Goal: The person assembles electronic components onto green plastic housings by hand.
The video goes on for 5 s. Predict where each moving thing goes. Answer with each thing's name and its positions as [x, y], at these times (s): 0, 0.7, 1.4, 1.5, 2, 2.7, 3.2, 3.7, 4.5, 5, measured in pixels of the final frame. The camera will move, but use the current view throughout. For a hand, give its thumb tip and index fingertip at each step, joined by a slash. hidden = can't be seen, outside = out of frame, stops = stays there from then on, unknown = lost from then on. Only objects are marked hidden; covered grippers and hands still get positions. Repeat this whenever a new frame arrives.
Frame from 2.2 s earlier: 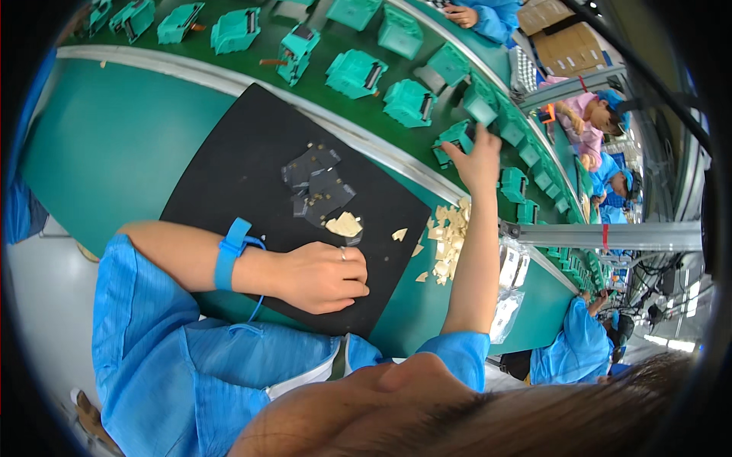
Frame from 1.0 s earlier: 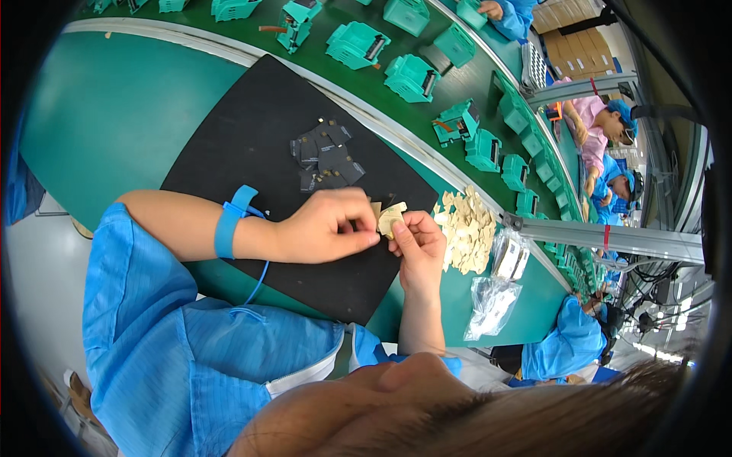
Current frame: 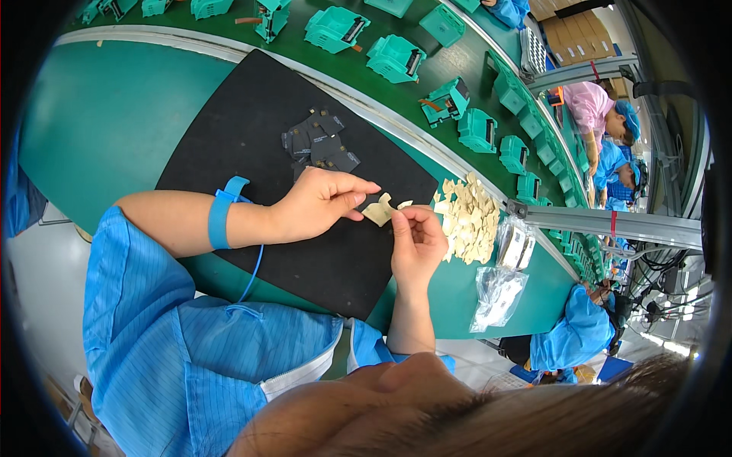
black adhesive film piece: [376, 214] [364, 217] [361, 224] [361, 222] [380, 209] [400, 196] [419, 209] hidden hidden hidden
left hand: [364, 200]/[378, 193] [352, 222]/[358, 214] [352, 226]/[353, 222] [352, 226]/[354, 224] [339, 220]/[345, 215] [384, 212]/[390, 208] [408, 217]/[409, 218] [408, 253]/[413, 250] [402, 263]/[411, 262] [402, 267]/[410, 266]
right hand: [393, 211]/[398, 216] [371, 216]/[379, 218] [357, 222]/[368, 227] [361, 224]/[373, 229] [354, 217]/[356, 209] [397, 229]/[398, 205] [403, 216]/[418, 224] [368, 266]/[374, 260] [352, 289]/[354, 281] [355, 269]/[355, 261]

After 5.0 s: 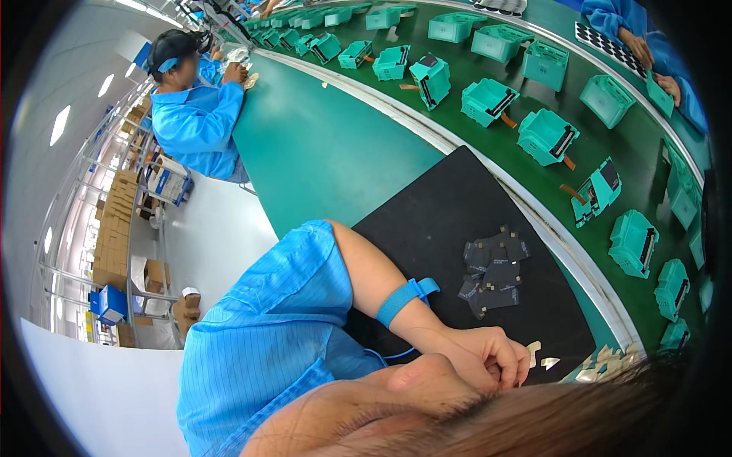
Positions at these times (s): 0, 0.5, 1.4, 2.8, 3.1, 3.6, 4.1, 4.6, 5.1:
green plastic housing: [675, 335] [675, 335] [675, 335] [675, 335] [489, 408] stops
black adhesive film piece: hidden hidden [517, 391] [495, 410] [520, 424] [508, 420] [505, 416] stops
left hand: [493, 400]/[499, 403] [502, 401]/[504, 404] [501, 388]/[510, 389] [495, 404]/[554, 392] [460, 414]/[496, 404] [457, 414]/[491, 398] [460, 416]/[495, 401] stops
right hand: [465, 380]/[469, 373] [492, 371]/[492, 364] [636, 384]/[647, 383] [497, 411]/[507, 403] [532, 417]/[534, 429] [518, 417]/[516, 432] [514, 413]/[512, 428] [518, 412]/[517, 427] [519, 409]/[517, 422]

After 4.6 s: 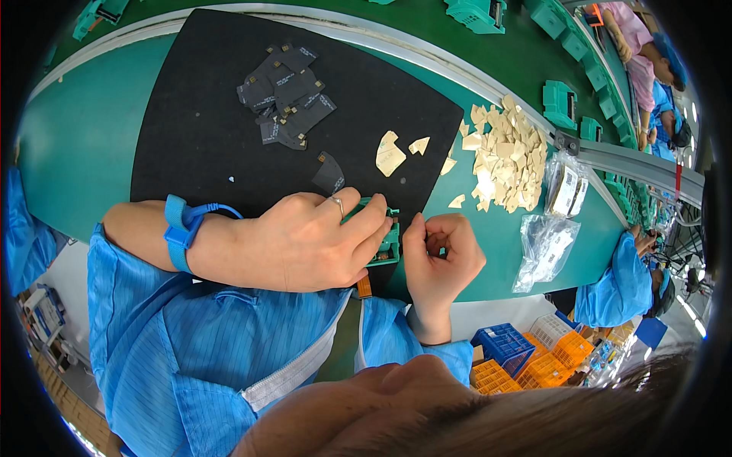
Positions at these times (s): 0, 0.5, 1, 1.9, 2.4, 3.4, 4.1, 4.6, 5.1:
black adhesive film piece: [406, 225] [404, 223] [404, 223] [384, 228] [383, 231] [385, 232] [384, 235] [377, 237] [378, 230]
left hand: [355, 262]/[376, 217] [354, 262]/[376, 218] [353, 261]/[382, 217] [343, 253]/[366, 217] [347, 247]/[367, 215] [347, 255]/[368, 222] [349, 255]/[368, 223] [347, 248]/[376, 216] [349, 240]/[370, 235]
right hand: [414, 217]/[427, 233] [413, 213]/[424, 228] [413, 213]/[424, 223] [398, 220]/[408, 228] [389, 230]/[407, 234] [399, 223]/[412, 230] [396, 224]/[411, 233] [405, 233]/[438, 219] [353, 265]/[398, 208]

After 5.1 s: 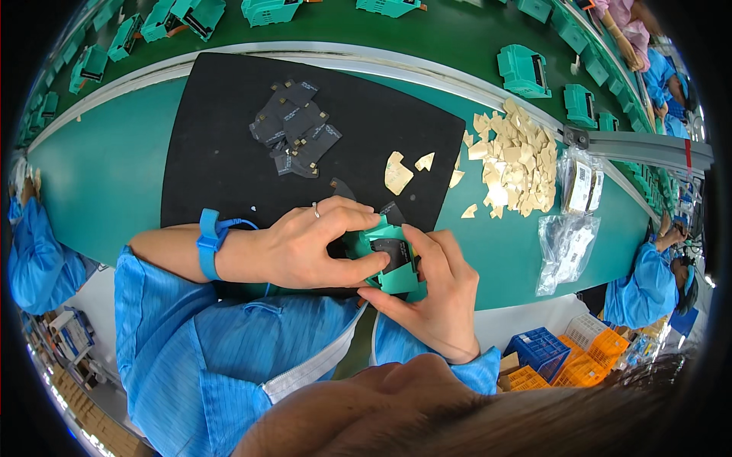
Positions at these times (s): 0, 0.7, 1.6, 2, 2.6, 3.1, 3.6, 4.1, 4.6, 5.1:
green plastic housing: [385, 257] [461, 29] [388, 7] stops
black adhesive film piece: [392, 213] [392, 213] [399, 225] [409, 210] [418, 210] [394, 222] [393, 208] [399, 220] [435, 199] [422, 207]
left hand: [364, 264]/[382, 258] [370, 248]/[394, 238] [380, 233]/[386, 221] [378, 215]/[388, 209] [383, 229]/[388, 223] [378, 234]/[380, 232] [376, 219]/[381, 217] [381, 226]/[392, 222] [415, 213]/[422, 208] [405, 223]/[407, 217]
right hand: [368, 287]/[406, 230] [459, 35]/[500, 25] [404, 218]/[411, 226] [405, 223]/[419, 198] [414, 221]/[427, 226] [401, 225]/[413, 205] [397, 223]/[397, 215] [502, 186]/[497, 189] [424, 216]/[430, 215] [417, 218]/[427, 218]

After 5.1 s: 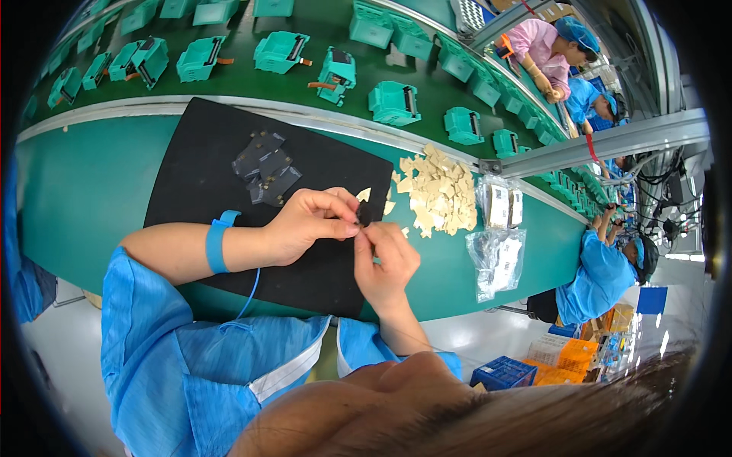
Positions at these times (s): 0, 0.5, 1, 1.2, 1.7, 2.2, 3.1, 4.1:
green plastic housing: [507, 143] [507, 143] [507, 143] [507, 143] [507, 143] [507, 143] [487, 130] [331, 276]
black adhesive film piece: [361, 219] [350, 225] [343, 231] [344, 232] [346, 226] [352, 223] [352, 232] [339, 251]
left hand: [349, 232]/[351, 226] [343, 239]/[343, 233] [337, 241]/[341, 234] [338, 242]/[342, 235] [337, 239]/[343, 232] [342, 231]/[344, 227] [339, 242]/[344, 237] [334, 237]/[364, 193]
right hand: [359, 229]/[366, 225] [356, 237]/[359, 231] [351, 237]/[353, 230] [353, 236]/[355, 228] [352, 235]/[355, 234] [400, 223]/[403, 225] [478, 141]/[484, 138] [347, 249]/[345, 233]

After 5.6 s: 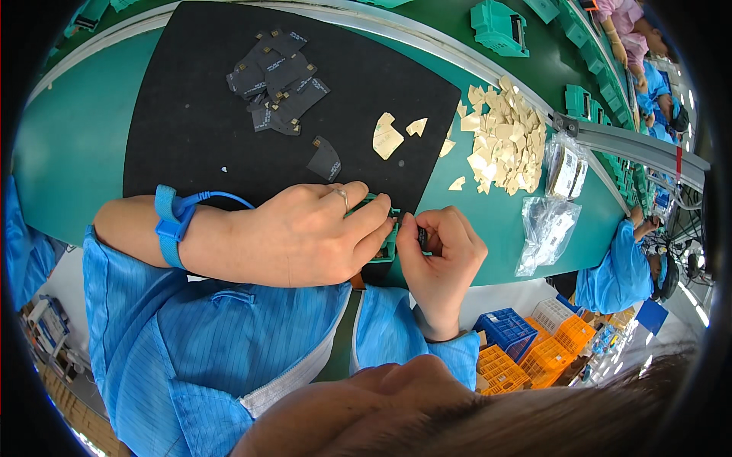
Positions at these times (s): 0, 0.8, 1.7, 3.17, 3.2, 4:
green plastic housing: [379, 230] [380, 229] [380, 232] [385, 231] [382, 234] [509, 17]
black adhesive film piece: [403, 226] [400, 218] [391, 230] [389, 220] [388, 221] hidden
left hand: [343, 258]/[374, 220] [338, 254]/[375, 215] [353, 253]/[376, 215] [349, 245]/[382, 229] [350, 245]/[384, 233] [360, 240]/[369, 229]
right hand: [408, 220]/[417, 227] [403, 206]/[407, 214] [404, 220]/[426, 219] [359, 250]/[396, 191] [360, 248]/[395, 190] [507, 48]/[533, 38]

